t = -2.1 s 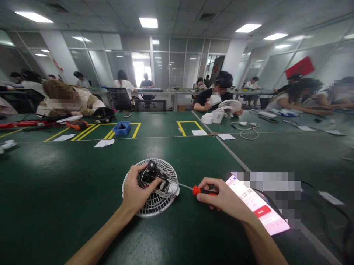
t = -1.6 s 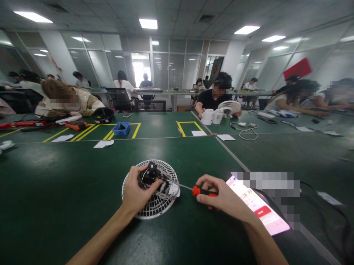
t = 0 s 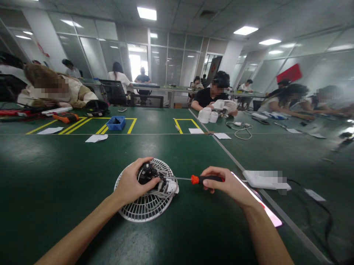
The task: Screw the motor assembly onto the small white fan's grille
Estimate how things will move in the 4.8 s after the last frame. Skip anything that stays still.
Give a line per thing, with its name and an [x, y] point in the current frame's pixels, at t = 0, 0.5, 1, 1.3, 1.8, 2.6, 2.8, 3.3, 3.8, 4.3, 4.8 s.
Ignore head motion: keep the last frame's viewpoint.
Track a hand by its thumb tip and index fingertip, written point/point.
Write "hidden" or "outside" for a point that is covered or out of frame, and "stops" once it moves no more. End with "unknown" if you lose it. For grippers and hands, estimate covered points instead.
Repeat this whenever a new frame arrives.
left hand: [158, 177]/[153, 160] [153, 178]/[149, 163] [148, 175]/[146, 161] [149, 174]/[147, 161] [150, 174]/[137, 154] [152, 177]/[146, 162] [152, 177]/[146, 161] [152, 177]/[146, 162] [151, 177]/[145, 162] [148, 174]/[142, 161] [149, 174]/[142, 161]
right hand: [201, 182]/[202, 179] [210, 184]/[201, 161] [202, 165]/[208, 161] [208, 171]/[213, 161] [210, 173]/[213, 166] [212, 169]/[213, 162] [211, 167]/[210, 165] [210, 166]/[207, 164] [209, 167]/[206, 168] stops

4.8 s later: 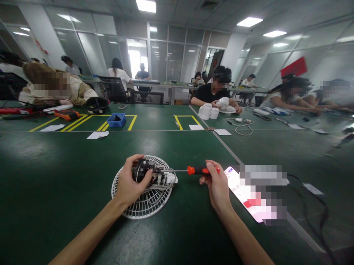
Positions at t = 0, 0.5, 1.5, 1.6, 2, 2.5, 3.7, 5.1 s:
red and black screwdriver: [191, 171] [191, 171] [191, 172] [190, 172] [190, 174] [191, 174] [190, 177] [182, 180]
right hand: [208, 162]/[207, 162] [208, 166]/[207, 164] [207, 160]/[211, 174] [206, 161]/[211, 175] [208, 161]/[211, 180] [204, 181]/[206, 163] [201, 167]/[204, 178] [194, 175]/[190, 175]

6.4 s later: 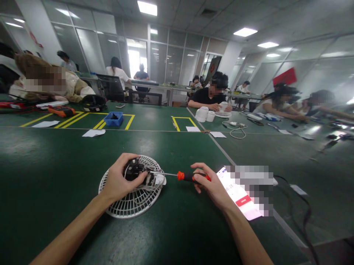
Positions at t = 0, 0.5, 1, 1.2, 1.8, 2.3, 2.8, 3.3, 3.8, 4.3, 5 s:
red and black screwdriver: [181, 176] [182, 177] [182, 176] [183, 175] [182, 175] [182, 176] [183, 176] [183, 176] [182, 175] [182, 175] [192, 176]
right hand: [193, 175]/[191, 168] [192, 172]/[190, 168] [194, 172]/[192, 166] [193, 175]/[193, 166] [195, 170]/[192, 166] [191, 182]/[193, 170] [193, 173]/[192, 169] [195, 167]/[190, 167] [193, 182]/[194, 166] [192, 175]/[193, 167] [202, 161]/[203, 165]

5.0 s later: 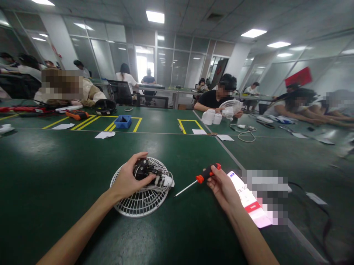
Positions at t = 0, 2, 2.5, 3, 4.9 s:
white fan grille with black motor assembly: [141, 186] hidden hidden [17, 182] hidden
red and black screwdriver: [200, 179] [211, 193] stops
right hand: [210, 165]/[211, 168] [202, 174]/[198, 171] [202, 174]/[198, 171] [200, 176]/[198, 172] [169, 199]/[166, 182]

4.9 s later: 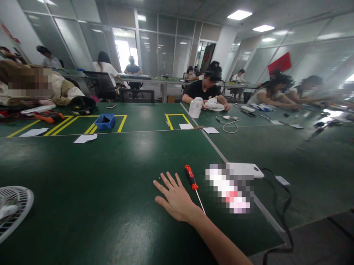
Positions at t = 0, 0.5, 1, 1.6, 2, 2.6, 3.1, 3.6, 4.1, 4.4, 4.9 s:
white fan grille with black motor assembly: hidden hidden [102, 173] [143, 166] [148, 166] stops
red and black screwdriver: [195, 186] [195, 186] [195, 186] [195, 186] [195, 186] [195, 186] [195, 186] [195, 186] [195, 186] [195, 186] [187, 189]
tiny metal screw: [159, 177] [160, 182] [160, 187] [159, 188] [158, 189] [153, 185] [153, 188] [153, 189] [150, 189] hidden hidden
right hand: [155, 199]/[152, 182] [155, 197]/[154, 180] [165, 190]/[157, 189] [163, 190]/[157, 192] [163, 192]/[157, 192] [155, 189]/[151, 191] [155, 188]/[156, 192] [155, 190]/[156, 192] [158, 191]/[154, 192] [182, 170]/[180, 167] [179, 175]/[182, 162]

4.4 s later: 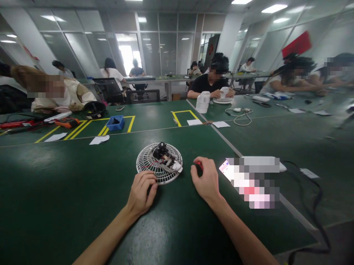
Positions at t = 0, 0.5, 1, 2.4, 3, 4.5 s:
red and black screwdriver: [201, 174] [201, 185] [198, 186] [185, 183] [186, 175] [185, 175]
right hand: [194, 166]/[192, 162] [191, 172]/[193, 158] [193, 161]/[190, 163] [193, 163]/[198, 163] [197, 160]/[206, 165] [196, 160]/[205, 165]

